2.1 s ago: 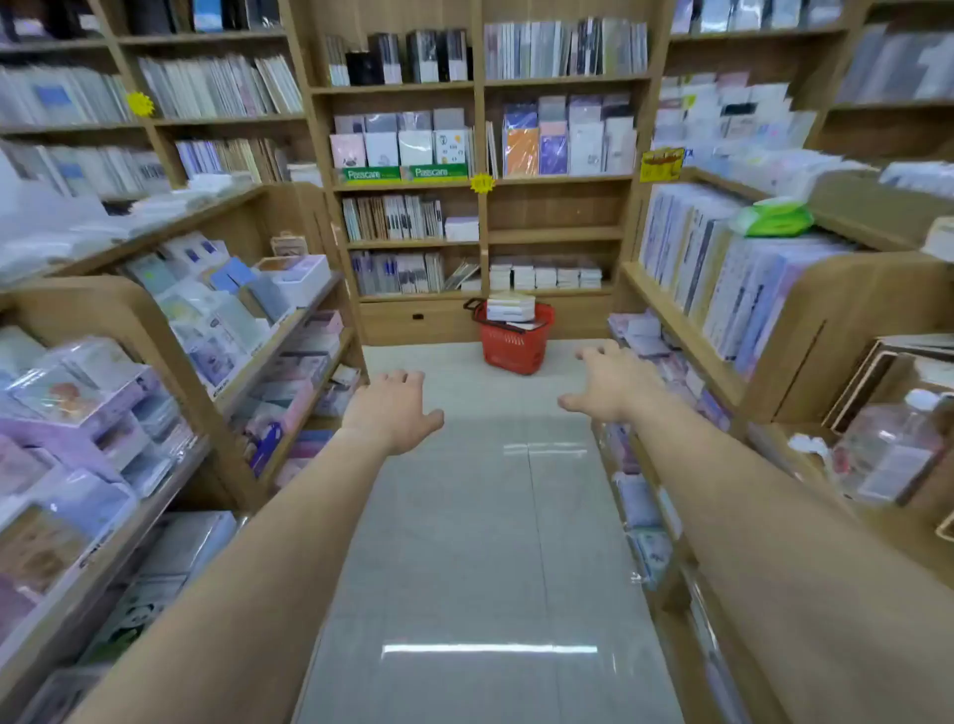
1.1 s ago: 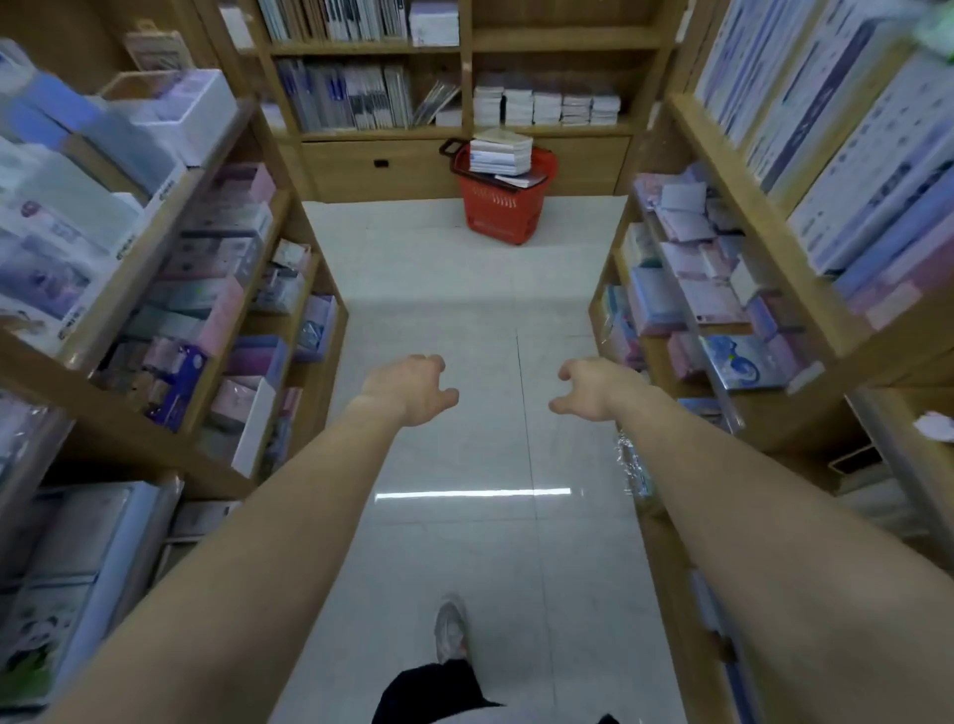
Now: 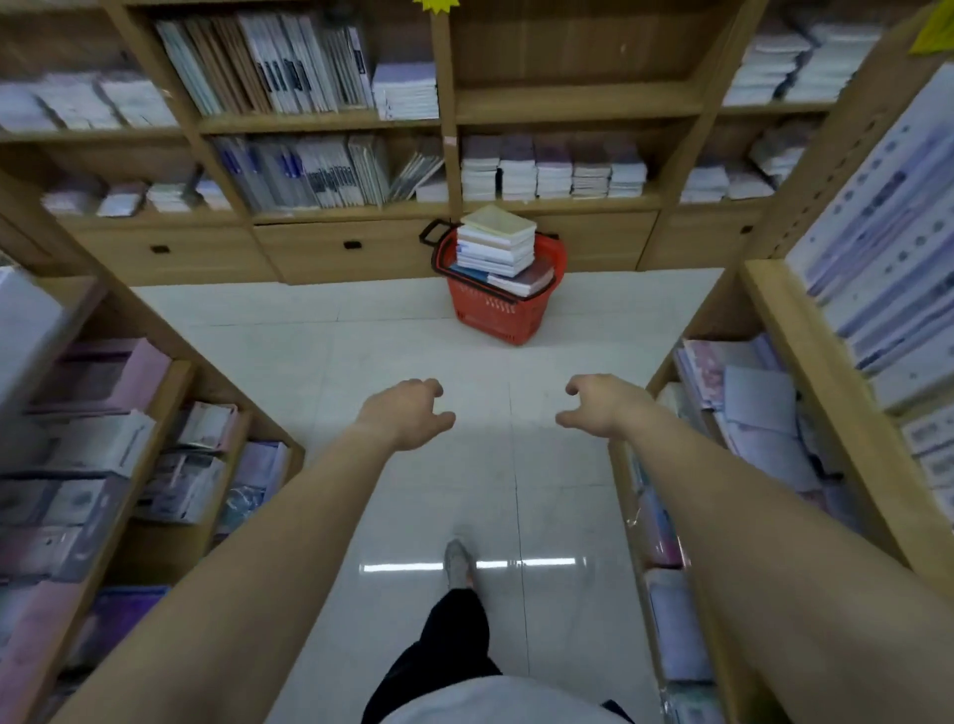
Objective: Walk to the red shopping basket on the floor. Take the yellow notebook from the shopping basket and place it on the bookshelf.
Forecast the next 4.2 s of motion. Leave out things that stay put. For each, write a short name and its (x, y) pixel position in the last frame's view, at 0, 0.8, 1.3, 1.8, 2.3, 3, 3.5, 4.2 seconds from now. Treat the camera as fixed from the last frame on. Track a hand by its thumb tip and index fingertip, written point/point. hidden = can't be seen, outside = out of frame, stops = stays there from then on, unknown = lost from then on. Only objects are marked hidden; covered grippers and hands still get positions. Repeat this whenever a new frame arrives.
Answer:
left hand: (450, 413)/(434, 391) (482, 188)/(470, 189) (493, 141)/(481, 145) (498, 123)/(485, 132) (572, 125)/(554, 139) (611, 138)/(593, 156) (539, 210)/(522, 222) (496, 231)/(485, 246)
right hand: (556, 415)/(570, 385) (557, 191)/(567, 186) (554, 119)/(559, 121) (540, 103)/(543, 108) (590, 97)/(582, 104) (616, 113)/(600, 119) (548, 185)/(542, 189) (514, 227)/(503, 219)

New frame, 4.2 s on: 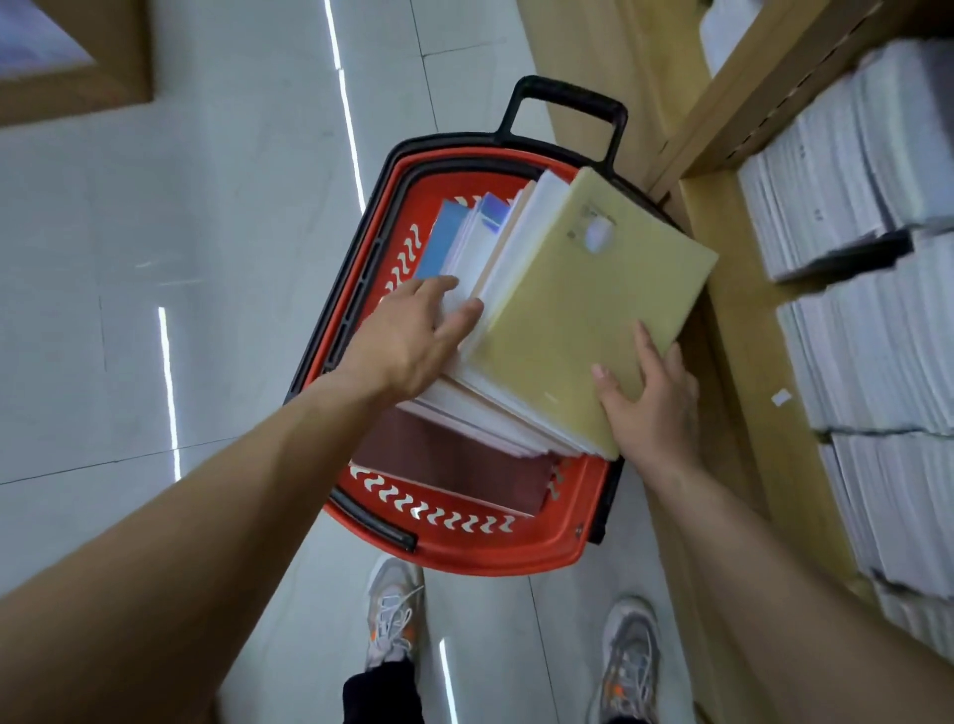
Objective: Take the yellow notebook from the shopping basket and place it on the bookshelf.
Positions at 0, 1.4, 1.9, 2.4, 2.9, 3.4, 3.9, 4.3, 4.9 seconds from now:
stack of yellow notebooks: (589, 311) (521, 287) (535, 341) (531, 360) (467, 378) (463, 389) hidden hidden hidden
left hand: (476, 298)/(452, 279) (494, 325)/(445, 290) (490, 369)/(441, 310) (504, 423)/(444, 368) (437, 414)/(373, 376) (413, 425)/(370, 376) unknown
right hand: (595, 369)/(638, 322) (527, 324)/(607, 275) (537, 377)/(605, 359) (543, 402)/(610, 346) (488, 405)/(539, 354) (488, 416)/(550, 356) unknown

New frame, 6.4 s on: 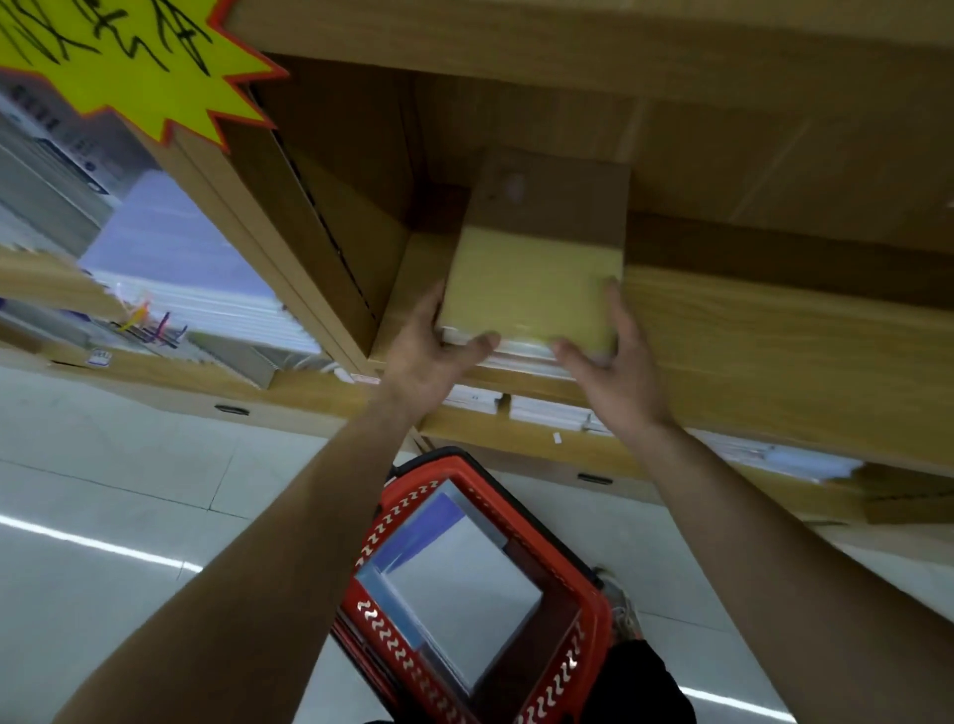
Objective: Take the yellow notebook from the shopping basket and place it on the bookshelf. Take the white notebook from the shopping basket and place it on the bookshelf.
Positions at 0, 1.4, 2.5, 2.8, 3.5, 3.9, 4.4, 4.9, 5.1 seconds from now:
stack of yellow notebooks: (540, 257) (475, 260) (402, 243) (385, 250) (354, 292) stops
stack of white notebooks with purple band: (459, 590) (459, 590) (459, 590) (459, 590) (459, 590) (459, 590) (443, 591) (435, 603) (429, 601)
left hand: (503, 335)/(458, 287) (463, 311)/(435, 281) (414, 301)/(387, 300) (410, 383)/(386, 346) (370, 504)/(358, 484) (420, 656)/(394, 652) (441, 616)/(410, 624) (435, 617)/(406, 620) (428, 616)/(398, 622)
right hand: (554, 339)/(609, 275) (551, 299)/(594, 268) (495, 291)/(541, 254) (481, 294)/(517, 245) (463, 478)/(473, 408) (470, 585)/(476, 528) (467, 582)/(481, 532) (454, 591)/(462, 558) (446, 592)/(457, 551)

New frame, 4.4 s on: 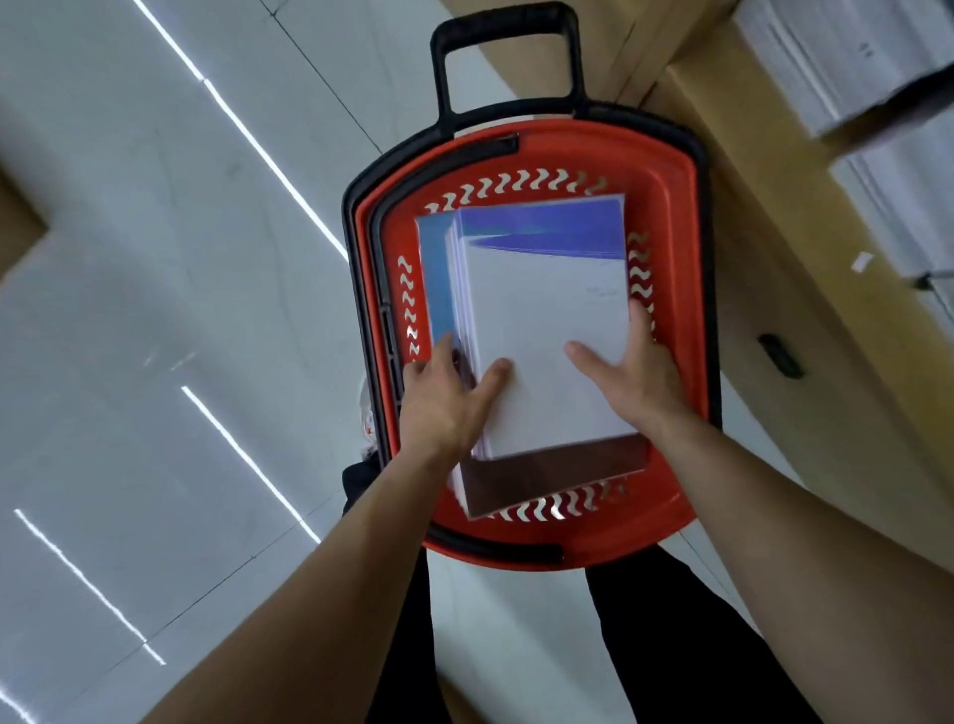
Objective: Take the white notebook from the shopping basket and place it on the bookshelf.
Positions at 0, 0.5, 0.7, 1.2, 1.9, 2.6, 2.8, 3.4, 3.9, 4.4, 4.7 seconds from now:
stack of white notebooks with purple band: (547, 328) (527, 337) (518, 329) (514, 313) hidden hidden hidden hidden hidden hidden hidden
left hand: (515, 356)/(457, 331) (506, 350)/(458, 323) (496, 341)/(445, 316) (488, 308)/(438, 283) unknown
right hand: (568, 343)/(624, 299) (542, 339)/(574, 310) (531, 333)/(572, 297) (533, 320)/(577, 271) unknown

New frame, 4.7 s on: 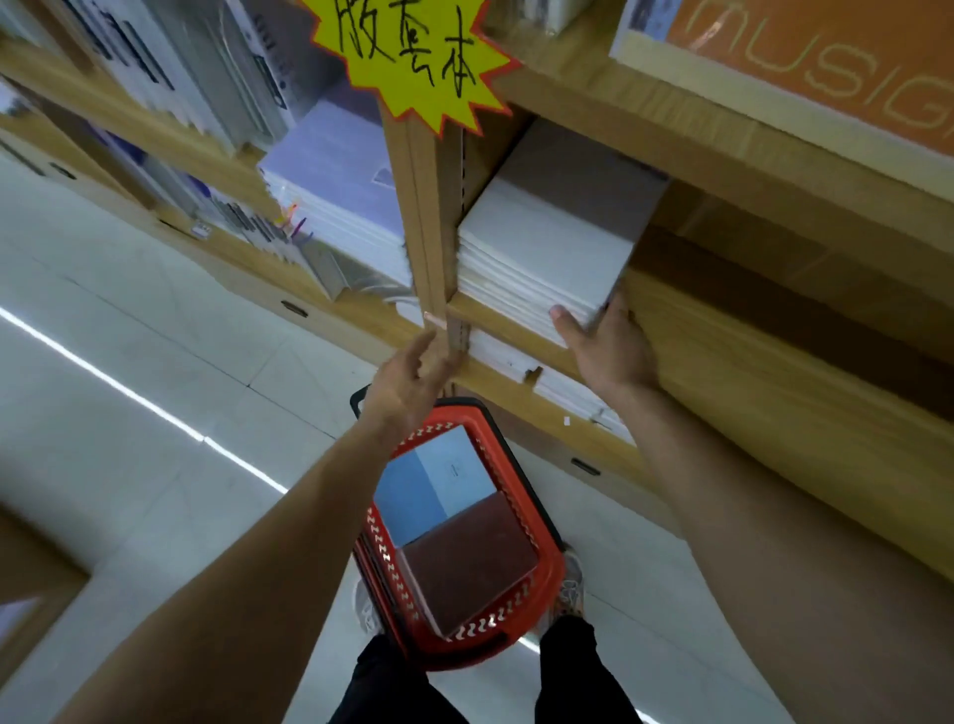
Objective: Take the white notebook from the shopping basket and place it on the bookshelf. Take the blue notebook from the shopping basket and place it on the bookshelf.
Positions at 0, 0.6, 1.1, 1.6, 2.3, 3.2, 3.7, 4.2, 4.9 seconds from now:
stack of two-tone blue notebooks: (432, 485) (432, 485) (429, 491) (433, 487) (435, 487) (348, 487) (344, 498) (351, 494) (363, 457)
left hand: (457, 350)/(434, 332) (397, 516)/(376, 494) (419, 483)/(396, 460) (426, 480)/(404, 457) (414, 490)/(420, 466) (326, 515)/(314, 485) (324, 520)/(302, 486) (337, 505)/(304, 479) (341, 474)/(304, 441)
right hand: (552, 307)/(606, 280) (457, 517)/(478, 490) (450, 525)/(474, 500) (451, 521)/(477, 494) (450, 521)/(477, 494) (359, 501)/(397, 474) (358, 507)/(383, 484) (370, 502)/(385, 486) (396, 452)/(414, 436)

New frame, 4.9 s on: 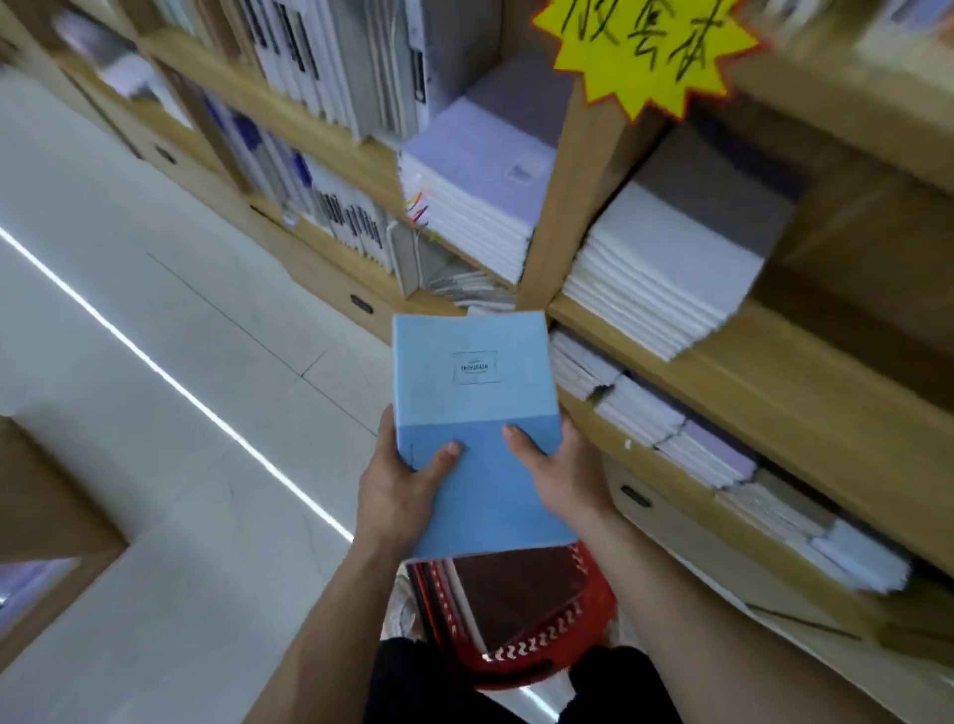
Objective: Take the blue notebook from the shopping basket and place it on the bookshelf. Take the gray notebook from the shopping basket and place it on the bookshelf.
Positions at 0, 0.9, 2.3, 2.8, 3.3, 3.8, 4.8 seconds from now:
stack of two-tone blue notebooks: (480, 430) (857, 513) (846, 340) (839, 337) (851, 331) hidden hidden
left hand: (457, 443)/(425, 405) (807, 512)/(773, 441) (800, 347)/(763, 325) (798, 345)/(763, 319) (680, 442)/(660, 410) (469, 507)/(460, 474) (480, 487)/(462, 460)
right hand: (508, 432)/(522, 420) (890, 538)/(902, 525) (862, 381)/(875, 373) (864, 374)/(901, 359) (729, 500)/(769, 477) (531, 523)/(559, 499) (509, 527)/(527, 515)

